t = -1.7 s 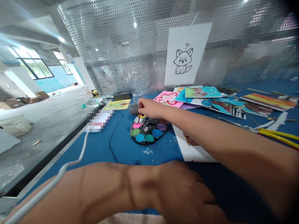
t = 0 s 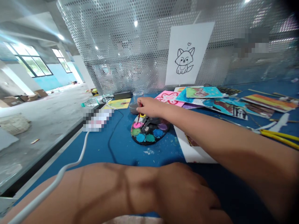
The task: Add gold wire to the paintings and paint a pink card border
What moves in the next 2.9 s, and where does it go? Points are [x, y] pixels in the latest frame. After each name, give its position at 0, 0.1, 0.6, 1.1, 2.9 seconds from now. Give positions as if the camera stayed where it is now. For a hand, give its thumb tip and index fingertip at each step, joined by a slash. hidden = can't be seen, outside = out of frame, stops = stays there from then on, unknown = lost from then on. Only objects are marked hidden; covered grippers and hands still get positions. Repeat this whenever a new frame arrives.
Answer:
red paintbrush: [140, 113] [140, 114] [137, 115] [136, 115] [139, 96]
right hand: [138, 110]/[139, 109] [139, 111]/[140, 110] [134, 112]/[135, 113] [133, 116]/[136, 116] [137, 96]/[136, 100]

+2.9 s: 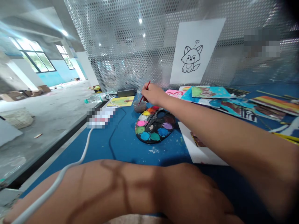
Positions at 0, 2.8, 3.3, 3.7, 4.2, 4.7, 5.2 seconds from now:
red paintbrush: [144, 93] [140, 110] [142, 111] [143, 109] [200, 103] [197, 116] [196, 119]
right hand: [141, 93]/[140, 97] [140, 111]/[140, 114] [140, 111]/[141, 113] [141, 111]/[142, 113] [191, 103]/[190, 105] [191, 115]/[194, 119] [189, 119]/[192, 122]

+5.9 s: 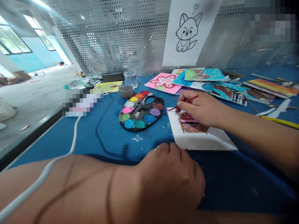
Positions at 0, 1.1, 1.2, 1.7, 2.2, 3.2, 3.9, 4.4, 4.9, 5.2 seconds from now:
red paintbrush: [184, 103] [190, 110] [191, 111] [194, 115] [196, 121] [189, 99] [191, 106] [197, 117] [201, 125] [194, 92]
left hand: [203, 187]/[188, 165] [192, 183]/[186, 167] [193, 184]/[186, 167] [191, 185]/[187, 166] [196, 186]/[191, 172] [200, 186]/[195, 174] [194, 188]/[190, 172] [194, 185]/[193, 169] [208, 199]/[198, 182] [209, 199]/[199, 184]

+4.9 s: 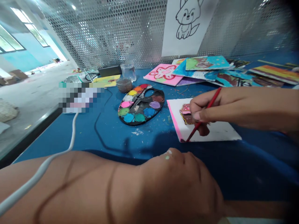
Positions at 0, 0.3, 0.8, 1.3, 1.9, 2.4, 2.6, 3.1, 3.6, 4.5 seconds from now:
red paintbrush: [203, 116] [196, 80] [133, 89] [130, 88] [128, 85] [124, 89] [128, 87] [125, 87] [126, 90] [138, 72]
left hand: [211, 189]/[200, 173] [212, 189]/[201, 175] [207, 182]/[201, 173] [206, 181]/[200, 170] [213, 181]/[201, 172] [213, 181]/[199, 174] [216, 185]/[201, 172] [226, 194]/[196, 173] [213, 185]/[195, 176] [214, 182]/[200, 172]
right hand: [187, 112]/[200, 117] [182, 84]/[184, 89] [131, 91]/[132, 91] [127, 91]/[129, 92] [125, 89]/[126, 90] [118, 89]/[123, 93] [121, 89]/[127, 93] [118, 91]/[123, 91] [117, 93]/[123, 92] [129, 74]/[134, 79]

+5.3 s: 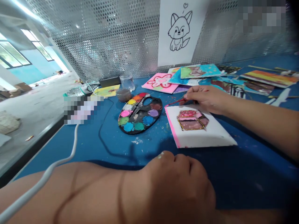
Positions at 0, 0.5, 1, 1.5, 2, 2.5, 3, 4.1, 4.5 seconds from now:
red paintbrush: [186, 98] [185, 101] [185, 103] [186, 105] [187, 108] [196, 111] [202, 122] [190, 109] [198, 116]
left hand: [203, 185]/[197, 182] [199, 181]/[195, 176] [197, 182]/[194, 174] [199, 183]/[193, 170] [197, 182]/[192, 168] [196, 180]/[191, 168] [199, 183]/[192, 168] stops
right hand: [182, 98]/[187, 98] [180, 103]/[185, 101] [180, 104]/[186, 103] [181, 106]/[187, 104] [183, 109]/[189, 107] [186, 117]/[196, 115] [194, 132]/[202, 129] [181, 110]/[191, 109] [183, 121]/[195, 122]

